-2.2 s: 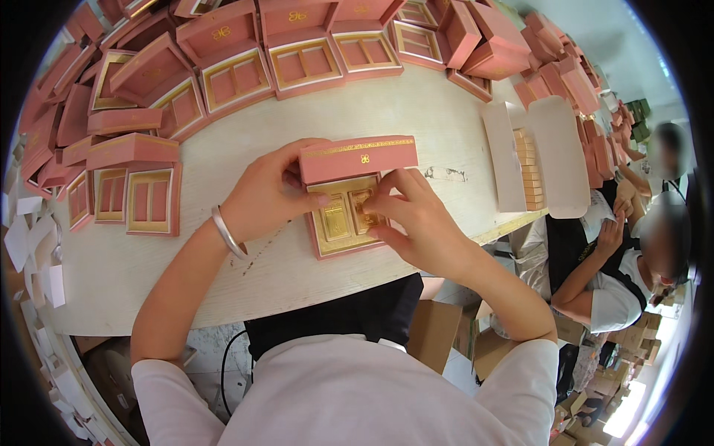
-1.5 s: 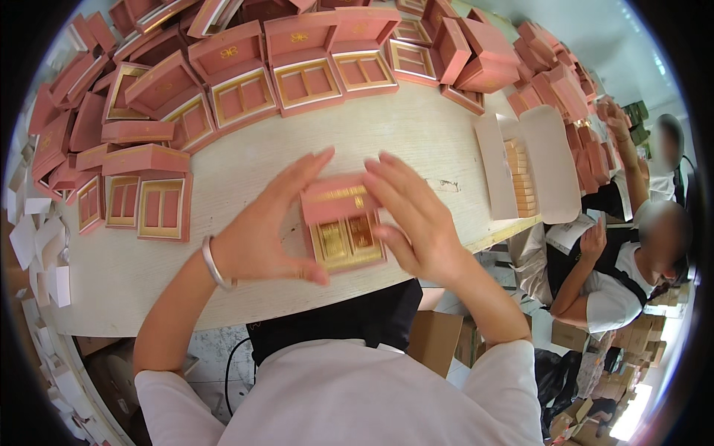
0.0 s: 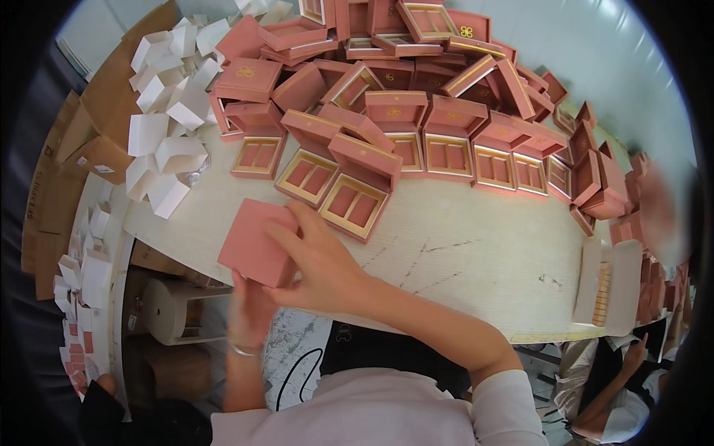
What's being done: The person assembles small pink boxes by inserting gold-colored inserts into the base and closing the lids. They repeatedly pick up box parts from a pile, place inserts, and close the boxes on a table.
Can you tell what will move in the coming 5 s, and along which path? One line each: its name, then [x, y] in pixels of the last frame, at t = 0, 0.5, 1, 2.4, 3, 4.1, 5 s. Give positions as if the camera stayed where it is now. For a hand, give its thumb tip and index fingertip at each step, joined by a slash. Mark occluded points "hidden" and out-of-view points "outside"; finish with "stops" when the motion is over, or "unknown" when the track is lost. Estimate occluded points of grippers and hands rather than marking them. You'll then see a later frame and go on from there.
pink hinged gift box: [260, 242] [268, 225] [274, 228] stops
pink hinged gift box: [359, 192] [352, 189] [434, 286] [480, 290] [480, 297] [479, 296] [489, 283]
gold bar insert: hidden hidden hidden [474, 323] [458, 314] [455, 309] [462, 292]
left hand: [223, 277]/[243, 245] [279, 257]/[236, 219] [444, 268]/[441, 236] [455, 335]/[454, 310] [441, 342]/[454, 259] [443, 343]/[454, 262] [428, 319]/[424, 266]
right hand: [270, 294]/[265, 226] [382, 172]/[395, 146] [527, 284]/[536, 257] [458, 345]/[483, 315] [455, 335]/[462, 308] [462, 316]/[465, 310] [611, 271]/[609, 268]

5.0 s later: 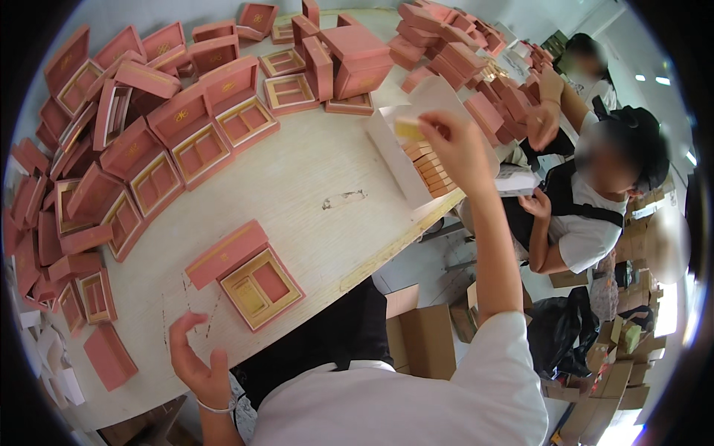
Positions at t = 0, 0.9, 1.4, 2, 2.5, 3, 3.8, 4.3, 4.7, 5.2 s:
pink hinged gift box: [248, 277] [248, 277] [257, 271] [252, 266] [255, 269] [259, 270] [252, 274] [210, 308] [104, 361] [105, 360]
gold bar insert: [408, 129] [281, 297] [278, 287] [266, 275] [267, 277] [276, 276] hidden hidden hidden hidden
left hand: [226, 348]/[187, 306] [242, 314]/[230, 288] [272, 326]/[210, 269] [265, 322]/[206, 268] [267, 324]/[206, 267] [267, 321]/[208, 267] [273, 332]/[206, 258] [247, 351]/[142, 312] [117, 390]/[84, 329] [122, 392]/[99, 336]
right hand: [416, 132]/[414, 130] [305, 321]/[282, 303] [296, 306]/[280, 290] [289, 291]/[261, 267] [283, 282]/[261, 255] [276, 283]/[273, 252] [287, 309]/[265, 283] [252, 351]/[233, 296] [269, 283]/[250, 240] [428, 142]/[424, 132]

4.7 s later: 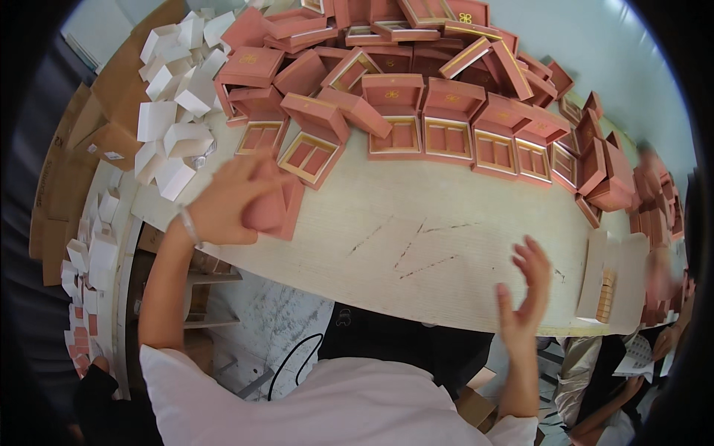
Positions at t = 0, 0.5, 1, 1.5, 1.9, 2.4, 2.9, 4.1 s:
pink hinged gift box: [498, 137] [498, 137] [498, 137] [504, 223] [522, 254] [522, 254] [504, 259] [493, 256]
gold bar insert: hidden hidden hidden [573, 291] [505, 304] [498, 293] [484, 274] [486, 268]
left hand: [252, 231]/[290, 163] [256, 236]/[299, 183] [460, 179]/[477, 142] [476, 265]/[486, 252] [493, 303]/[499, 277] [490, 275]/[490, 253] [476, 247]/[481, 225] [467, 237]/[475, 211]
right hand: [500, 285]/[523, 250] [615, 279]/[617, 270] [607, 271]/[609, 266] [579, 297]/[584, 281] [520, 307]/[516, 286] [490, 315]/[516, 288] [479, 300]/[489, 275] [505, 279]/[515, 284]

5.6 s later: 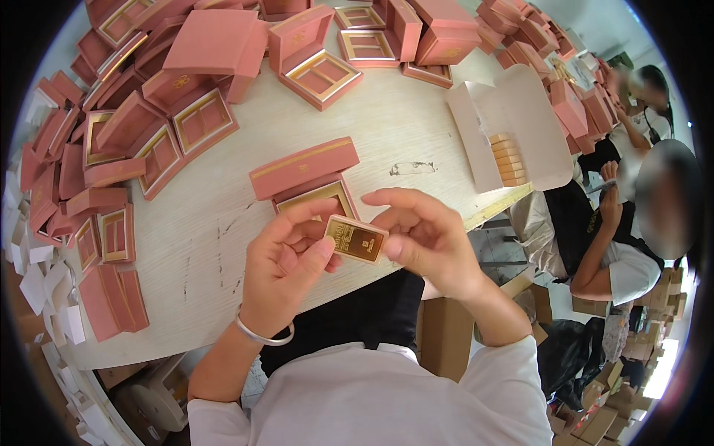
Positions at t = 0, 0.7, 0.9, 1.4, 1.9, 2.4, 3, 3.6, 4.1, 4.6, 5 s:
pink hinged gift box: [311, 190] [319, 203] [322, 206] [321, 202] [321, 202] [321, 200] [320, 213] [60, 324] [111, 292] [90, 298] [85, 305]
gold bar insert: [356, 240] [338, 221] [338, 221] [335, 213] [335, 214] [334, 213] hidden hidden hidden hidden hidden
left hand: [326, 243]/[325, 203] [318, 263]/[251, 172] [303, 247]/[264, 179] [294, 242]/[265, 192] [311, 246]/[270, 181] [298, 234]/[265, 176] [316, 280]/[281, 186] unknown
right hand: [378, 250]/[365, 208] [352, 248]/[346, 220] [355, 248]/[348, 221] [343, 213]/[351, 198] [334, 207]/[357, 193] [337, 203]/[354, 186] [356, 274]/[334, 240] [437, 211]/[441, 158] [424, 210]/[429, 157] [508, 136]/[503, 123] [509, 116]/[506, 108]

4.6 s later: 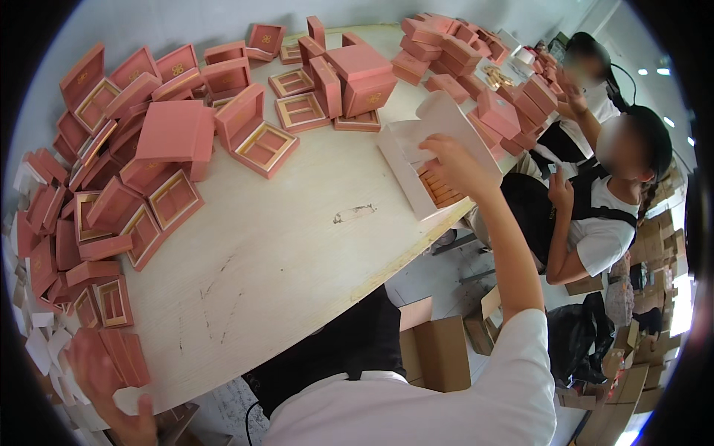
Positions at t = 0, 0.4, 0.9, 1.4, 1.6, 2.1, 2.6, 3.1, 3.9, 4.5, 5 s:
pink hinged gift box: [255, 133] [255, 133] [263, 163] [277, 254] [277, 254] [277, 254] [285, 265] [288, 265] [296, 264] [290, 266] [277, 263]
gold bar insert: hidden [422, 141] [359, 214] [298, 297] [293, 296] [282, 278] [279, 287] stops
left hand: [142, 391]/[97, 351] [219, 345]/[207, 321] [275, 219]/[269, 198] [287, 309]/[285, 285] [277, 300]/[283, 280] [261, 259]/[245, 234] [267, 262]/[262, 241] [266, 261]/[260, 240] [267, 266]/[265, 241] [260, 263]/[257, 246] [246, 316]/[232, 272]
right hand: [433, 159]/[426, 148] [426, 142]/[423, 135] [371, 204]/[359, 196] [315, 297]/[295, 278] [319, 315]/[299, 277] [304, 299]/[299, 279] [300, 309]/[291, 288] [309, 298]/[285, 281] [303, 303]/[304, 286] [415, 167]/[417, 164] [407, 191]/[394, 190]

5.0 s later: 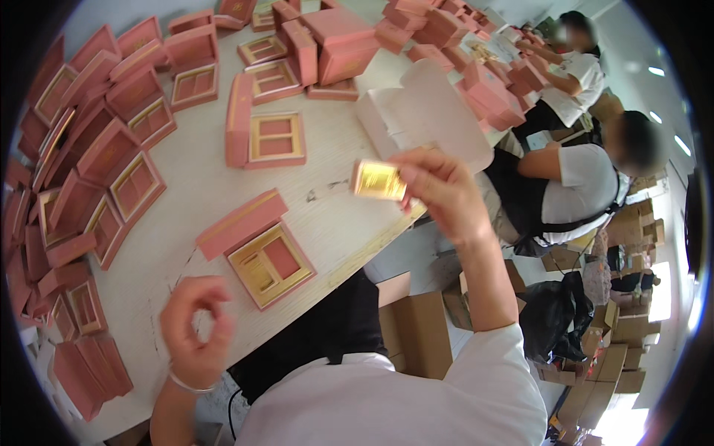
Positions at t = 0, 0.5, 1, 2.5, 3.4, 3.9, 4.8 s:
pink hinged gift box: [259, 251] [259, 251] [259, 251] [274, 245] [279, 250] [284, 249] [272, 254]
gold bar insert: [379, 181] [296, 282] [291, 264] [295, 256] [297, 252] [298, 255] hidden
left hand: [226, 309]/[207, 260] [281, 293]/[269, 288] [225, 291]/[205, 265] [247, 254]/[244, 212] [248, 255]/[249, 216] [248, 252]/[248, 216] [288, 313]/[238, 237]
right hand: [404, 166]/[388, 165] [308, 298]/[303, 251] [306, 286]/[285, 243] [318, 265]/[290, 246] [320, 269]/[300, 247] [305, 273]/[310, 244] [306, 298]/[277, 271]

